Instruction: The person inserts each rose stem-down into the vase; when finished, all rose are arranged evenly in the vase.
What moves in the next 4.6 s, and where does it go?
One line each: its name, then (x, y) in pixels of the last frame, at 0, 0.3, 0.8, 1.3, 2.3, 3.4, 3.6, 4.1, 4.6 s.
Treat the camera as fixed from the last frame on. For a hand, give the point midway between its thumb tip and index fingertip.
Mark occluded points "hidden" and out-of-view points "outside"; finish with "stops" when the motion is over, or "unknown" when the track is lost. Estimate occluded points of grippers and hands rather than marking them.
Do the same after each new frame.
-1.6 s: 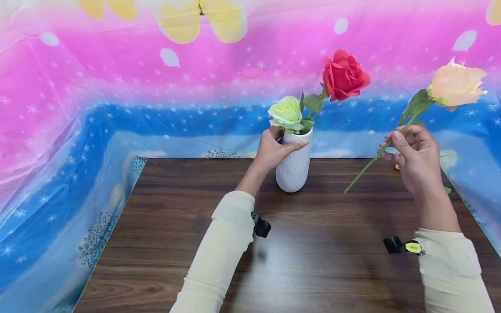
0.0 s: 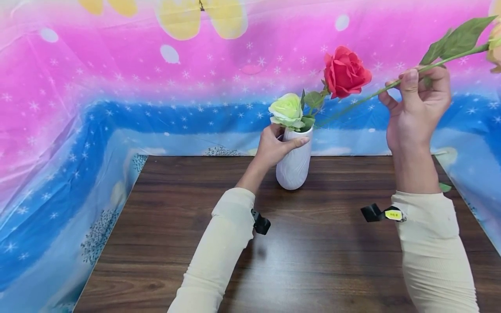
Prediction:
peach rose: (434, 64) (431, 60) (376, 74) (332, 90) (329, 98) stops
right hand: (399, 75) (393, 72) (340, 88) (306, 109) (307, 123) (359, 162) (382, 168) (423, 189) (419, 201)

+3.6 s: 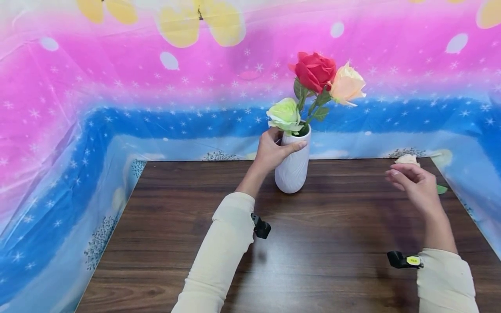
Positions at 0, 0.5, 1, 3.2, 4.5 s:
peach rose with broad leaves: (409, 161) (409, 161) (409, 161) (411, 186) (405, 160)
right hand: (378, 169) (418, 189) (414, 200) (399, 192) (395, 166)

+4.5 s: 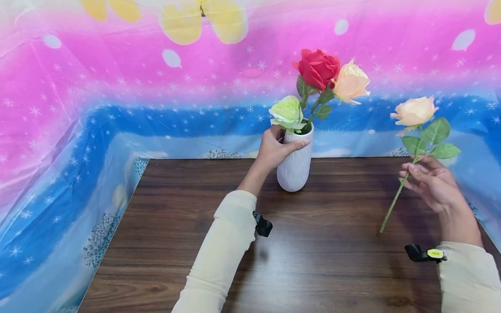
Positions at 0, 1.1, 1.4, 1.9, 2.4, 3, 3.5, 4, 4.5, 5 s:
peach rose with broad leaves: (414, 160) (405, 144) (402, 139) (397, 121) (403, 88) (425, 59) (403, 58) (366, 78) (328, 94) (311, 105)

